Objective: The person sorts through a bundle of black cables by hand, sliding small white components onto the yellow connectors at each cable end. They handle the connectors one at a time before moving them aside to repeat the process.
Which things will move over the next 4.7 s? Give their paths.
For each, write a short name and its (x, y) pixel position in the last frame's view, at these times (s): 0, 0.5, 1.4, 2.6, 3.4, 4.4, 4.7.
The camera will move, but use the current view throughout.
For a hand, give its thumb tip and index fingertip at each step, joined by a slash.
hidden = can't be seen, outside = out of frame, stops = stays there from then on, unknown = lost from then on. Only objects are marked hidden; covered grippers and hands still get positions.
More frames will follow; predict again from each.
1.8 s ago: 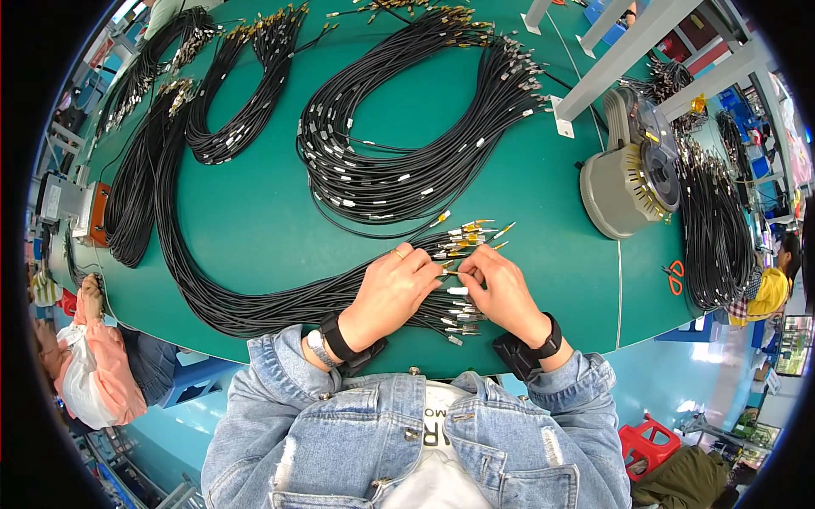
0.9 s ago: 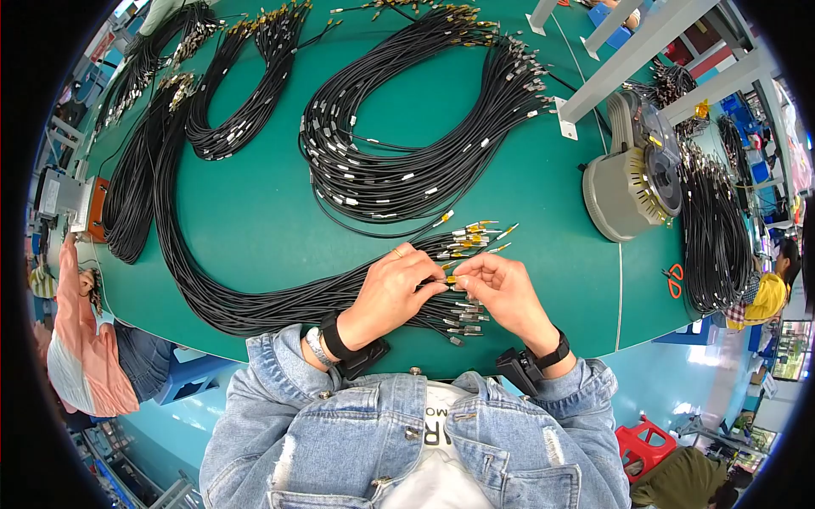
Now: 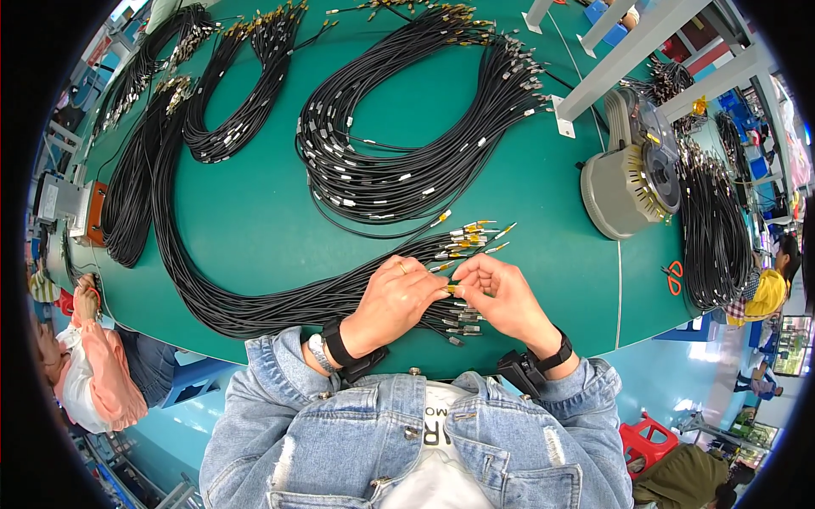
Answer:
black cable with yellow connector: hidden hidden (462, 268) (444, 280) (449, 285) hidden hidden
left hand: (443, 297)/(442, 285) (443, 300)/(445, 289) (437, 289)/(439, 277) (434, 287)/(430, 281) (441, 293)/(438, 284) (432, 275)/(432, 261) (441, 278)/(439, 265)
right hand: (457, 290)/(455, 280) (457, 293)/(455, 285) (465, 276)/(461, 271) (453, 283)/(454, 289) (452, 284)/(453, 291) (463, 265)/(463, 253) (464, 278)/(461, 270)

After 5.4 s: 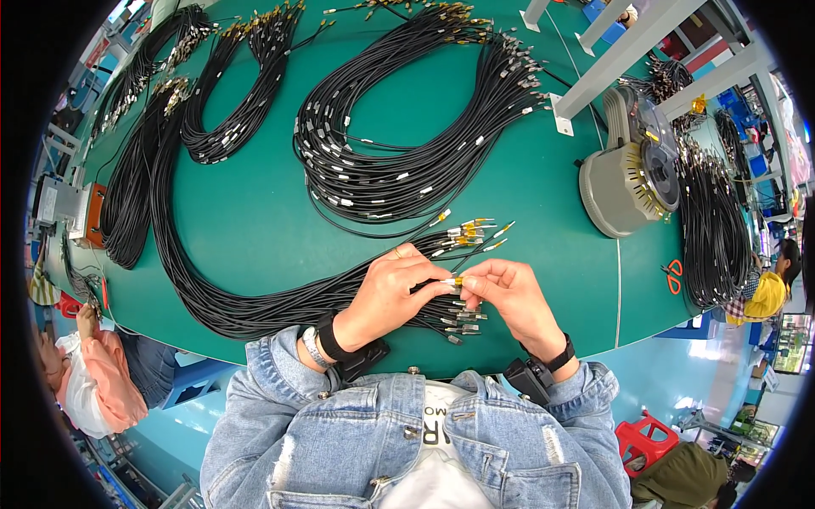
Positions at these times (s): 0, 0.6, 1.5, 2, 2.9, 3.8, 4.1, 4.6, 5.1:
black cable with yellow connector: hidden hidden hidden hidden (479, 246) (481, 274) (481, 278) (480, 283) (480, 287)
left hand: (448, 292)/(445, 279) (451, 293)/(452, 283) (448, 297)/(450, 286) (451, 299)/(452, 292) (429, 254)/(425, 247) (464, 282)/(467, 266) (467, 287)/(470, 270) (468, 291)/(471, 278) (471, 290)/(472, 277)
right hand: (466, 280)/(459, 281) (466, 282)/(461, 289) (466, 285)/(460, 299) (464, 288)/(461, 304) (491, 250)/(489, 246) (495, 268)/(488, 280) (491, 269)/(488, 285) (487, 274)/(484, 291) (487, 280)/(484, 296)

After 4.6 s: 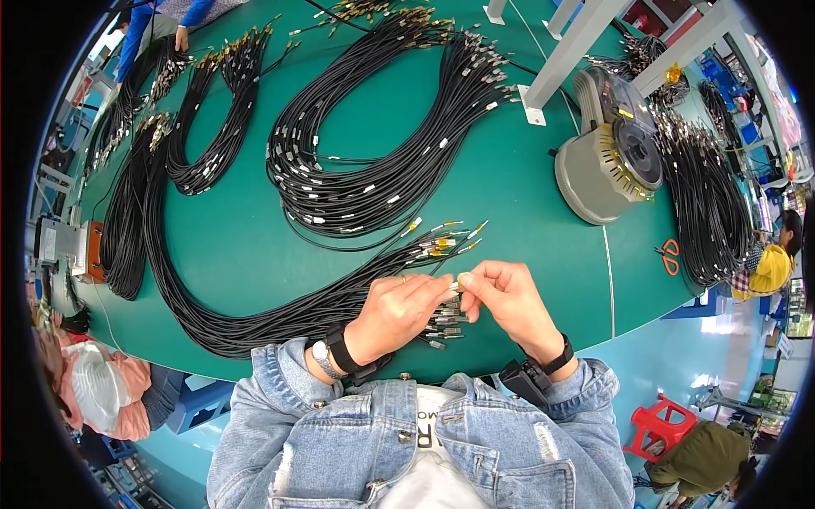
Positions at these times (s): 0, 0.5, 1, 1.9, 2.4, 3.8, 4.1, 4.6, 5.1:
black cable with yellow connector: hidden hidden (436, 258) (438, 271) (439, 280) (444, 287) hidden hidden hidden
black cable with yellow connector: hidden hidden hidden hidden hidden hidden (444, 242) (443, 256) (442, 262)
left hand: (445, 295)/(446, 281) (448, 294)/(446, 281) (412, 269)/(413, 257) (431, 280)/(428, 269) (435, 288)/(433, 278) (435, 295)/(433, 285) (428, 278)/(429, 264) (423, 261)/(425, 249) (431, 268)/(431, 257)
right hand: (461, 277)/(460, 293) (463, 282)/(463, 298) (452, 260)/(454, 253) (447, 268)/(444, 266) (447, 280)/(444, 277) (453, 276)/(452, 283) (453, 240)/(453, 241) (455, 253)/(453, 250) (450, 260)/(447, 256)

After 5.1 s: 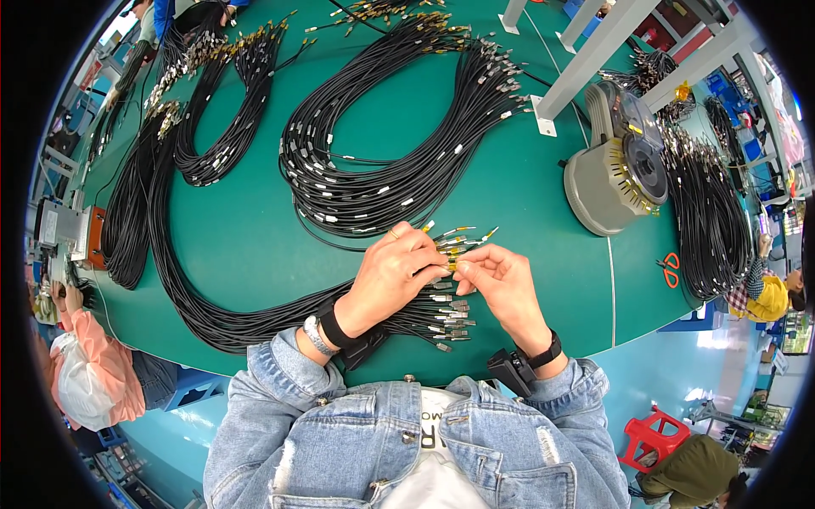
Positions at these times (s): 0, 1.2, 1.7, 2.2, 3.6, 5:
black cable with yellow connector: (452, 266) (456, 270) (458, 294) hidden hidden hidden
black cable with yellow connector: hidden hidden (456, 268) (458, 270) (455, 276) (458, 290)
left hand: (441, 272)/(441, 261) (446, 280)/(447, 275) (450, 295)/(450, 279) (444, 269)/(442, 262) (445, 285)/(443, 272) (450, 297)/(452, 288)
right hand: (461, 265)/(457, 261) (461, 273)/(458, 272) (463, 263)/(460, 261) (463, 269)/(459, 263) (463, 276)/(461, 281) (458, 287)/(461, 299)

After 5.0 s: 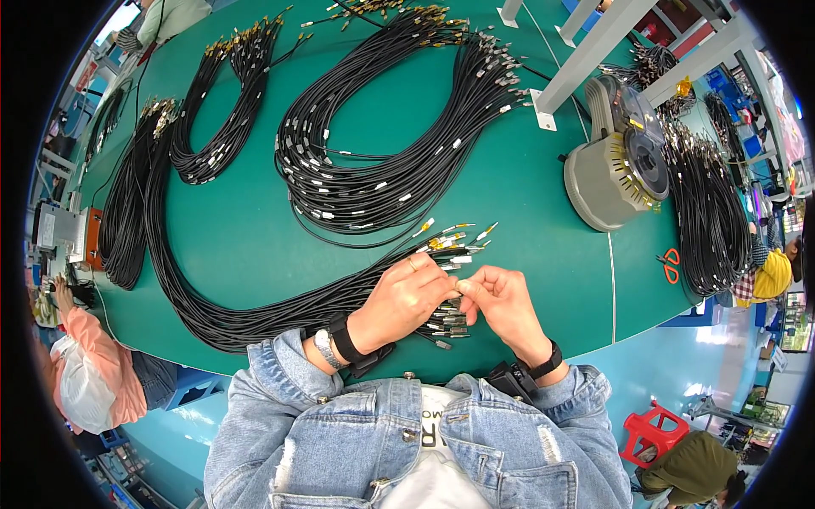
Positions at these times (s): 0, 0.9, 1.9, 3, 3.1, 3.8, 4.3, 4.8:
black cable with yellow connector: hidden (454, 251) (450, 263) (455, 278) (455, 280) hidden hidden hidden
black cable with yellow connector: hidden hidden hidden hidden hidden (434, 240) (436, 257) (439, 264)
left hand: (449, 294)/(451, 285) (425, 264)/(422, 254) (440, 269)/(440, 261) (447, 282)/(445, 279) (448, 283)/(444, 281) (413, 258)/(412, 253) (423, 267)/(417, 261) (432, 276)/(427, 263)
right hand: (457, 284)/(460, 296) (467, 247)/(465, 251) (455, 261)/(456, 270) (457, 277)/(461, 288) (457, 279)/(462, 290) (444, 244)/(446, 236) (446, 254)/(442, 255) (448, 262)/(447, 267)

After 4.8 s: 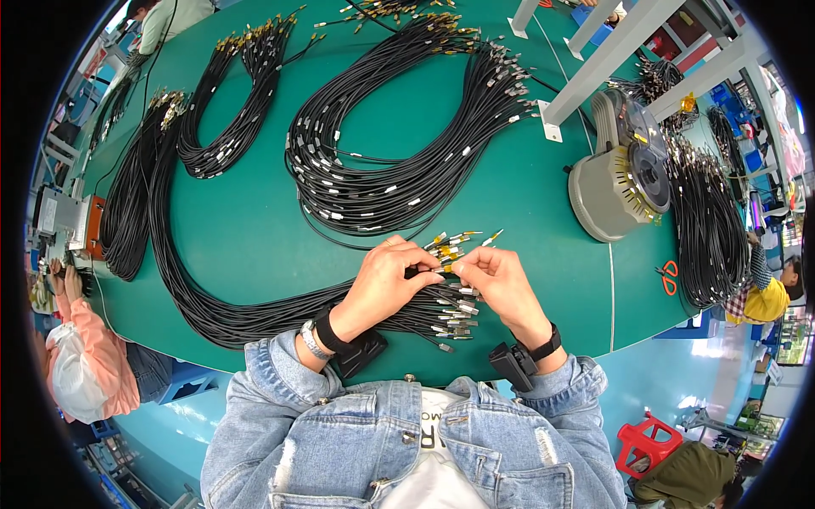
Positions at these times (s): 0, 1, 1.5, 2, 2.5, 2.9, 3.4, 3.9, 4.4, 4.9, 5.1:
black cable with yellow connector: (444, 268) (449, 274) (448, 273) (448, 275) (448, 273) (452, 278) (453, 283) (454, 281) (453, 281) (457, 289) (457, 289)
left hand: (438, 280)/(433, 267) (443, 282)/(437, 275) (445, 282)/(435, 280) (442, 286)/(436, 278) (440, 284)/(439, 268) (442, 289)/(437, 279) (443, 293)/(439, 282) (445, 292)/(440, 283) (447, 290)/(442, 283) (451, 293)/(446, 289) (451, 295)/(449, 289)
right hand: (454, 267)/(453, 271) (453, 270)/(455, 278) (454, 269)/(455, 276) (453, 267)/(453, 276) (452, 267)/(452, 273) (456, 284)/(451, 272) (453, 290)/(451, 279) (462, 276)/(462, 285) (460, 273)/(458, 282) (459, 282)/(462, 291) (459, 283)/(461, 295)

